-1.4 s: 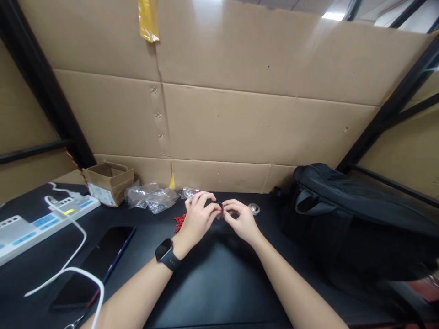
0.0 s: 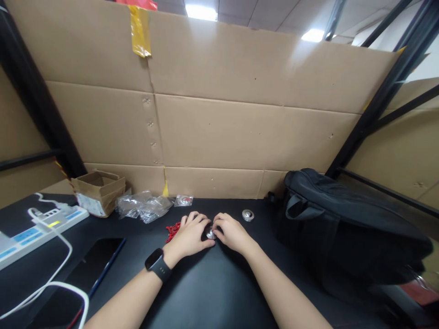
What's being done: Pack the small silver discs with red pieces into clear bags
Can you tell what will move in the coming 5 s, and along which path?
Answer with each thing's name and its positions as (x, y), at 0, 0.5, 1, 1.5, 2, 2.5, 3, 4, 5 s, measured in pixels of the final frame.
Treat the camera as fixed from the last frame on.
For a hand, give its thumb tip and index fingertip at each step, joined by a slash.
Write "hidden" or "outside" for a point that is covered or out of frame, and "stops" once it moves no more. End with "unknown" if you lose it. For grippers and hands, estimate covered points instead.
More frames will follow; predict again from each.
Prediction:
small silver disc: (210, 234) (208, 234) (210, 231) (207, 233) (207, 232) (211, 227) (221, 225) stops
small silver disc: (248, 215) (248, 215) (248, 215) (248, 215) (248, 215) (248, 215) (245, 212) (240, 206) (210, 214)
small red piece: hidden hidden hidden (208, 231) (214, 228) (219, 224) (225, 222) (222, 222) hidden
small red piece: hidden hidden hidden hidden hidden hidden hidden (190, 214) (208, 214)
left hand: (214, 241)/(212, 229) (214, 241)/(211, 231) (217, 237)/(212, 230) (214, 237)/(209, 233) (213, 236)/(209, 233) (217, 235)/(216, 227) (177, 212)/(181, 211) (190, 215)/(190, 217) (208, 213)/(210, 214)
right hand: (215, 231)/(214, 232) (215, 230)/(213, 229) (218, 229)/(215, 228) (221, 220)/(218, 223) (214, 229)/(213, 232) (224, 223)/(224, 225) (230, 218)/(229, 219) (242, 213)/(238, 204) (209, 225)/(216, 209)

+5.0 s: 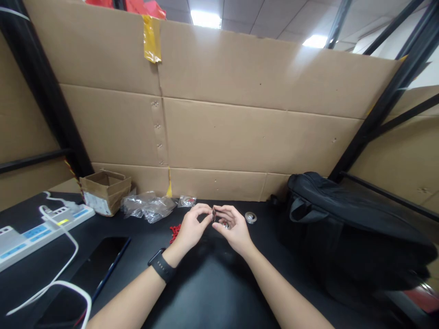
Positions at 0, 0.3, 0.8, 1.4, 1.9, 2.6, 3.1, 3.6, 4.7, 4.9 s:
small silver disc: (215, 216) (214, 217) (217, 217) (218, 222) (217, 225) (213, 232) (216, 240) stops
small red piece: (212, 216) (212, 217) (216, 220) (216, 221) (216, 224) (218, 230) (218, 238) stops
left hand: (212, 214)/(214, 215) (212, 215)/(213, 217) (215, 217)/(215, 220) (214, 219)/(215, 222) (214, 229)/(219, 217) (215, 240)/(218, 229) (218, 241)/(219, 240) (159, 212)/(170, 203) (204, 229)/(220, 222) (219, 239)/(222, 242)
right hand: (214, 226)/(220, 211) (213, 227)/(217, 216) (218, 222)/(213, 221) (220, 223)/(216, 223) (220, 227)/(218, 227) (223, 230)/(222, 232) (228, 224)/(223, 216) (228, 225)/(223, 222) (234, 226)/(233, 225) (233, 226)/(231, 226)

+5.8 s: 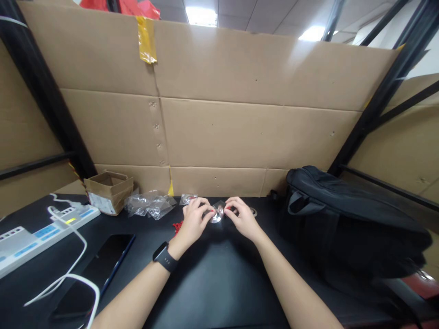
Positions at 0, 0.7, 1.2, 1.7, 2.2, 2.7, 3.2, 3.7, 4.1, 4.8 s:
small silver disc: (221, 211) (218, 213) (219, 210) (247, 195) (234, 221) (233, 230) (226, 226) (222, 225) (220, 223) (220, 219)
small silver disc: (215, 217) (214, 213) (217, 210) (244, 195) (233, 223) (232, 233) (224, 227) (221, 227) (220, 225) (221, 220)
small clear bag: (218, 206) (218, 206) (220, 209) (223, 212) (221, 234) (218, 220) (214, 217) (213, 214) (211, 213) (210, 211)
small red piece: (224, 210) (222, 211) (224, 210) (248, 197) (235, 216) (232, 219) (228, 223) (223, 220) (221, 219) hidden
left hand: (213, 211)/(213, 213) (214, 208)/(214, 207) (214, 211)/(216, 209) (214, 219)/(221, 211) (213, 215)/(218, 211) (223, 233)/(225, 231) (216, 224)/(220, 224) (214, 228)/(223, 218) (215, 229)/(223, 212) (212, 230)/(226, 211)
right hand: (227, 210)/(226, 212) (220, 210)/(220, 210) (216, 219)/(218, 204) (244, 202)/(246, 191) (239, 230)/(231, 218) (236, 238)/(233, 231) (225, 234)/(227, 229) (225, 231)/(225, 228) (223, 228)/(223, 226) (220, 225)/(222, 218)

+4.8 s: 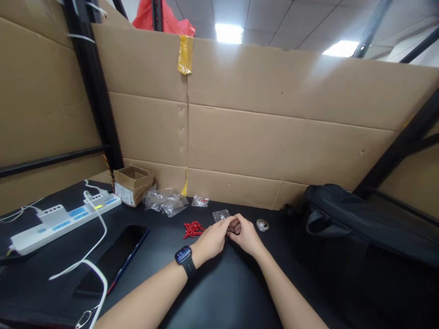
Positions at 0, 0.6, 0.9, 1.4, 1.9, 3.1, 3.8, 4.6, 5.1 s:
small silver disc: (232, 227) (228, 222) (232, 222) (231, 222) (235, 222) (229, 228) (216, 204) stops
small silver disc: (231, 228) (227, 223) (232, 223) (230, 223) (234, 223) (229, 228) (215, 205) stops
small clear bag: (222, 217) (224, 218) (229, 219) (230, 224) (232, 221) (229, 228) (215, 204) stops
small silver disc: (262, 225) (262, 225) (262, 225) (262, 225) (262, 225) (262, 225) (262, 225) (262, 223) (241, 218)
small red piece: hidden hidden hidden hidden hidden hidden hidden (216, 221) (227, 225)
left hand: (222, 237)/(238, 219) (220, 236)/(230, 215) (218, 237)/(232, 218) (222, 227)/(225, 227) (223, 225)/(226, 211) (223, 226)/(227, 218) (199, 226)/(203, 226) (216, 221)/(216, 223) (227, 226)/(228, 226)
right hand: (230, 233)/(232, 226) (231, 230)/(234, 222) (231, 225)/(234, 220) (236, 230)/(235, 227) (239, 223)/(241, 220) (232, 233)/(230, 222) (218, 206)/(216, 204) (261, 230)/(257, 219) (240, 227)/(241, 211)

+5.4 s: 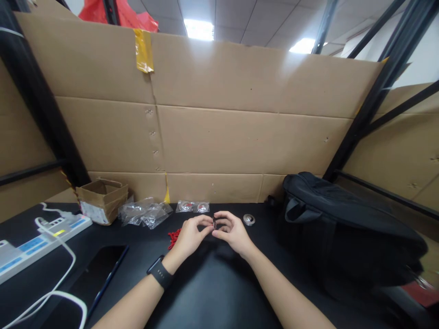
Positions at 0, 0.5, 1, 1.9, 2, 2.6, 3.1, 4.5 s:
small silver disc: (215, 224) (215, 225) (216, 224) (219, 238) (219, 237) (231, 233) stops
small silver disc: (248, 219) (248, 219) (248, 219) (248, 219) (248, 219) (248, 220) (249, 220) (210, 227)
small clear bag: hidden hidden hidden hidden hidden hidden (202, 207) (213, 216)
small red piece: (213, 226) (212, 225) (215, 225) (218, 231) (220, 232) (233, 227) (232, 227) hidden
left hand: (213, 227)/(215, 225) (213, 222)/(214, 224) (214, 224)/(215, 226) (214, 228)/(217, 225) (216, 238)/(220, 236) (158, 217)/(164, 212) (204, 220)/(208, 218) (207, 223)/(207, 224)
right hand: (214, 234)/(216, 216) (212, 235)/(217, 218) (212, 235)/(218, 220) (221, 228)/(219, 231) (223, 227)/(221, 231) (236, 226)/(236, 228) (248, 226)/(245, 218) (213, 235)/(212, 221)

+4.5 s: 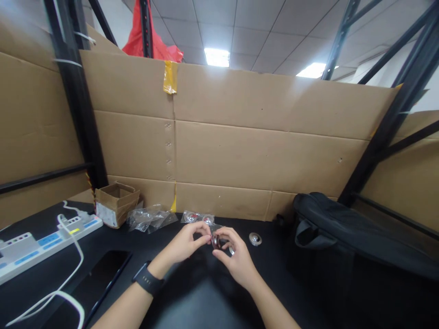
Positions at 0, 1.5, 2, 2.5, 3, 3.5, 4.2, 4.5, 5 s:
small silver disc: (233, 250) (233, 250) (233, 250) (233, 250) (233, 250) (235, 249) (232, 235) (226, 241) (223, 234)
small silver disc: (215, 241) (218, 239) (217, 239) (217, 241) (223, 262) (215, 266) (218, 243) (217, 235) (219, 234)
small red piece: hidden hidden hidden hidden hidden (237, 245) (235, 234) (229, 238) (230, 234)
small red piece: (210, 239) (215, 238) (216, 238) (218, 240) (222, 258) (213, 261) (215, 239) (213, 233) (214, 233)
left hand: (212, 236)/(211, 238) (219, 236)/(219, 240) (216, 236)/(217, 238) (215, 232)/(219, 236) (221, 262)/(222, 257) (217, 263)/(217, 267) (213, 239)/(215, 241) (211, 232)/(213, 234) (214, 233)/(215, 234)
right hand: (216, 251)/(217, 235) (214, 251)/(221, 235) (215, 248)/(220, 239) (221, 245)/(219, 248) (224, 255)/(222, 257) (240, 248)/(233, 239) (237, 235)/(234, 237) (232, 241)/(230, 243) (228, 235)/(227, 237)

